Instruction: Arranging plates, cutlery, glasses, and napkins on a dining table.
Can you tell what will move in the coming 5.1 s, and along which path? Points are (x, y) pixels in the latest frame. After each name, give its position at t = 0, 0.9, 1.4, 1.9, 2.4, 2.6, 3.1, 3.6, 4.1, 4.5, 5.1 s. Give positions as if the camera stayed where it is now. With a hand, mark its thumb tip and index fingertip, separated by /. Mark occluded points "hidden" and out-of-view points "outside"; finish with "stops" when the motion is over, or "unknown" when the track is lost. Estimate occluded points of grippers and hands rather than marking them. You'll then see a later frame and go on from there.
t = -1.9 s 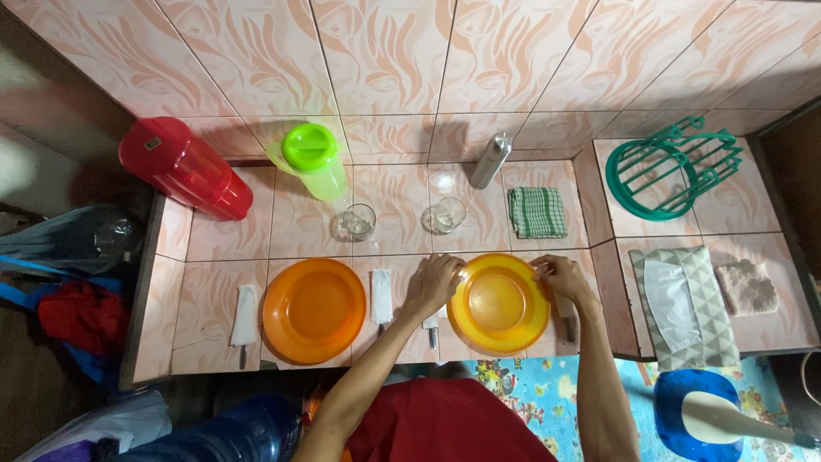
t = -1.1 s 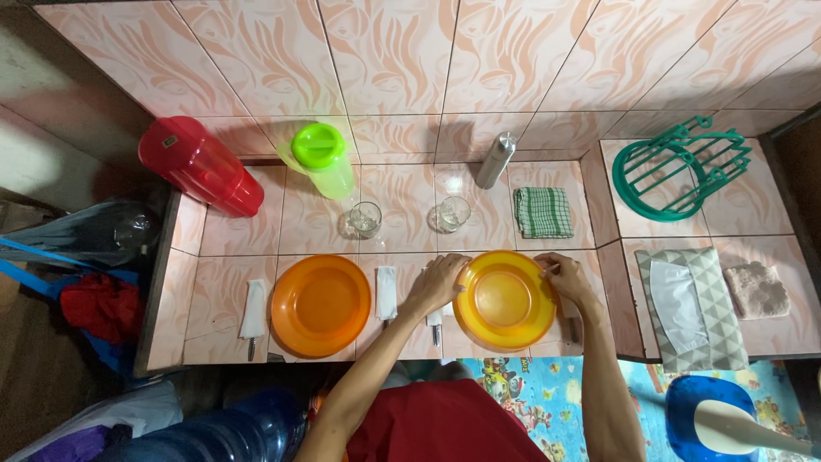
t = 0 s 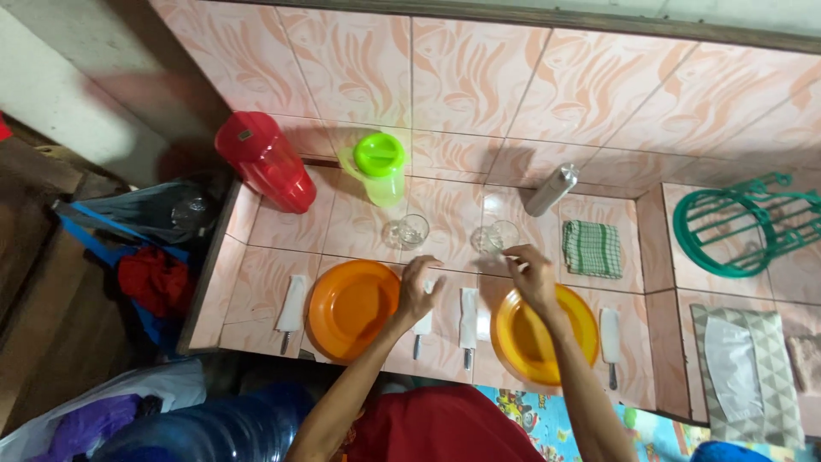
left hand: (444, 278)/(440, 265) (381, 229)/(396, 222) (382, 227)/(395, 219) (370, 225)/(384, 219) (336, 262)/(334, 255) (333, 269)/(330, 258) (331, 265)/(326, 256) (342, 196)/(331, 176) (356, 166)/(359, 150) (360, 169)/(363, 153) (368, 180)/(358, 156)
right hand: (510, 260)/(505, 252) (414, 257)/(427, 227) (414, 261)/(427, 229) (416, 266)/(423, 240) (401, 291)/(407, 285) (403, 295)/(406, 283) (403, 291)/(405, 281) (418, 193)/(423, 176) (421, 174)/(396, 132) (422, 172)/(395, 140) (417, 178)/(391, 148)

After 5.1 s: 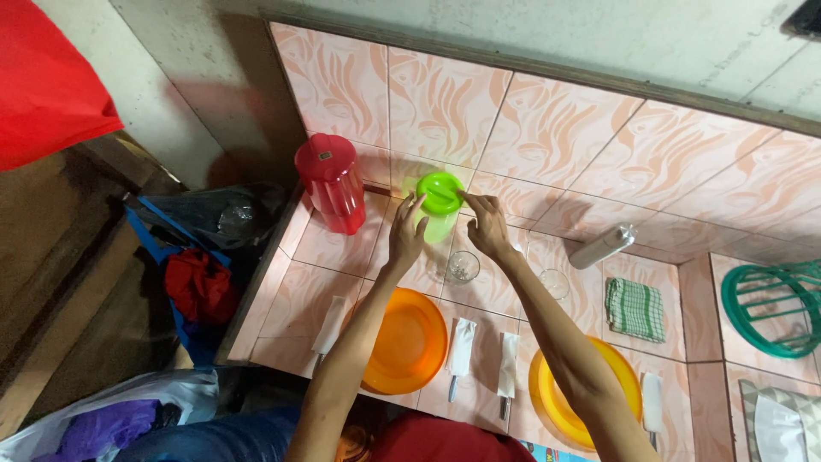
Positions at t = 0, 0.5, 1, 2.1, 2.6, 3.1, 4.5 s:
left hand: (427, 218)/(423, 194) (342, 226)/(331, 212) (295, 219)/(292, 208) (296, 207)/(298, 200) (297, 244)/(306, 242) (334, 281)/(332, 280) (342, 266)/(344, 261)
right hand: (476, 222)/(456, 191) (423, 220)/(410, 201) (370, 220)/(366, 185) (359, 216)/(360, 178) (382, 261)/(371, 240) (417, 324)/(400, 301) (445, 340)/(439, 318)

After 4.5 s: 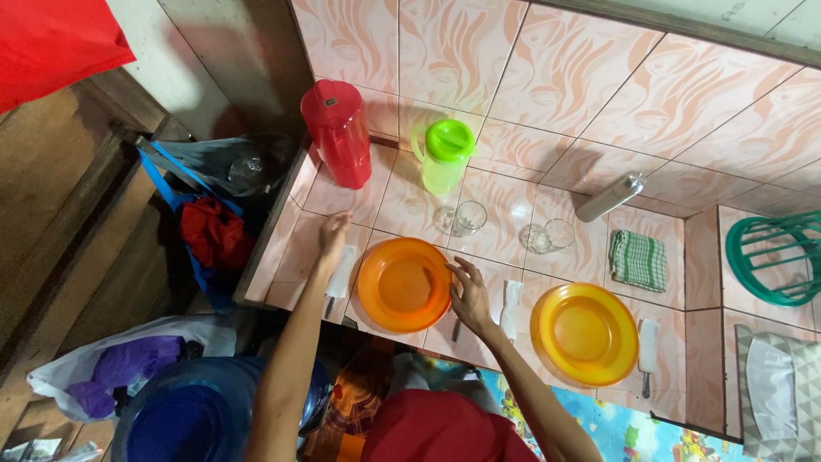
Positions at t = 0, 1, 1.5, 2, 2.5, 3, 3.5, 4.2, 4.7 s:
left hand: (350, 215)/(351, 211) (371, 234)/(372, 228) (352, 235)/(352, 230) (351, 248)/(353, 240) (352, 249)/(352, 242) (353, 242)/(352, 236) (374, 216)/(373, 210) (464, 274)/(468, 264) (471, 282)/(477, 270)
right hand: (451, 285)/(445, 264) (448, 288)/(448, 265) (367, 318)/(356, 293) (345, 326)/(335, 297) (344, 327)/(334, 298) (350, 328)/(338, 300) (412, 315)/(392, 292) (504, 323)/(501, 295) (498, 331)/(497, 307)

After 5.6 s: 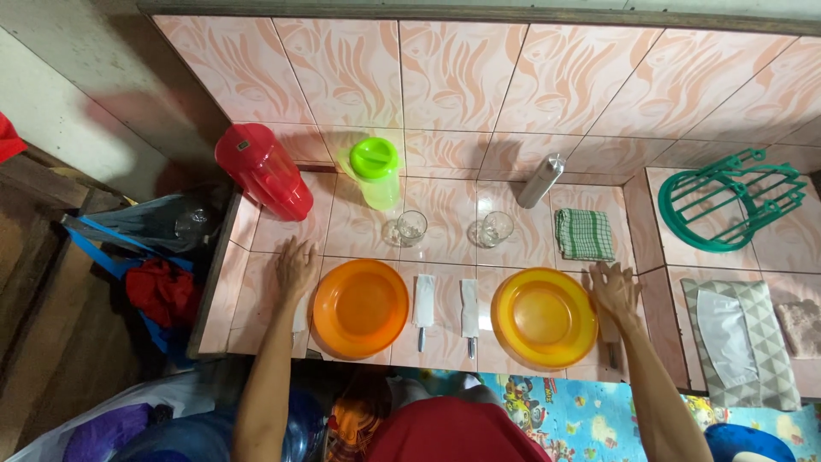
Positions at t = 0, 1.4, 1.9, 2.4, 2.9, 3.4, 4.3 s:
left hand: (315, 246)/(307, 237) (314, 246)/(303, 247) (316, 247)/(304, 244) (313, 231)/(304, 221) (455, 254)/(460, 244) (501, 252)/(478, 217) (503, 243)/(483, 216)
right hand: (590, 266)/(600, 263) (577, 273)/(596, 268) (579, 274)/(597, 266) (579, 275)/(599, 266) (582, 279)/(598, 270) (601, 277)/(603, 267) (606, 279)/(608, 268)

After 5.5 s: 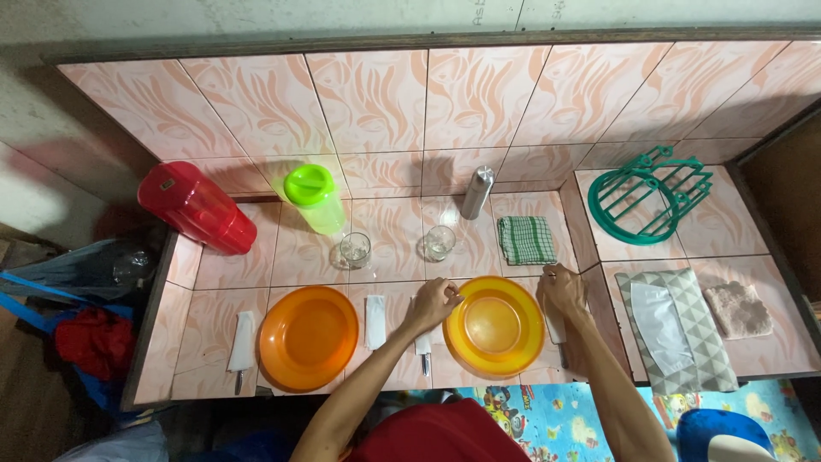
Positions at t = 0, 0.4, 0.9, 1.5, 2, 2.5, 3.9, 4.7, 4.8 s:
left hand: (463, 299)/(454, 294) (457, 298)/(452, 289) (453, 300)/(450, 290) (421, 295)/(417, 290) (424, 302)/(419, 292) (423, 304)/(417, 290) (423, 297)/(419, 289) stops
right hand: (546, 274)/(548, 266) (523, 275)/(526, 270) (518, 284)/(517, 277) (438, 341)/(433, 329) (416, 358)/(413, 325) (417, 358)/(413, 329) (422, 363)/(418, 337) stops

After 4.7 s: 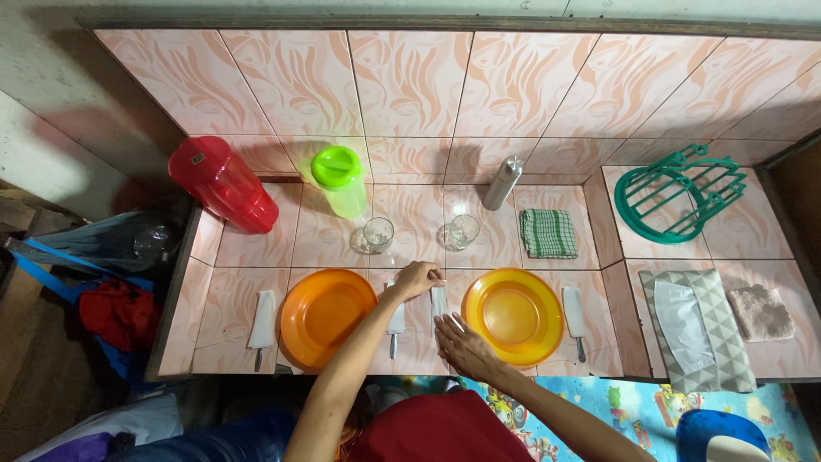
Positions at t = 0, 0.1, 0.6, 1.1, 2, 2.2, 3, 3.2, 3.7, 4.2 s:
left hand: (445, 285)/(441, 279) (444, 285)/(441, 280) (443, 282)/(439, 277) (400, 288)/(399, 278) (399, 293)/(396, 282) (400, 287)/(395, 279) (266, 264)/(256, 246) (255, 272)/(243, 248) (253, 278)/(238, 249) (263, 274)/(248, 246)
right hand: (441, 351)/(438, 328) (441, 351)/(438, 327) (443, 352)/(438, 327) (423, 358)/(411, 329) (401, 357)/(391, 331) (403, 355)/(392, 330) (552, 273)/(562, 245) (563, 276)/(577, 243) (562, 286)/(576, 248) (562, 285)/(575, 247)

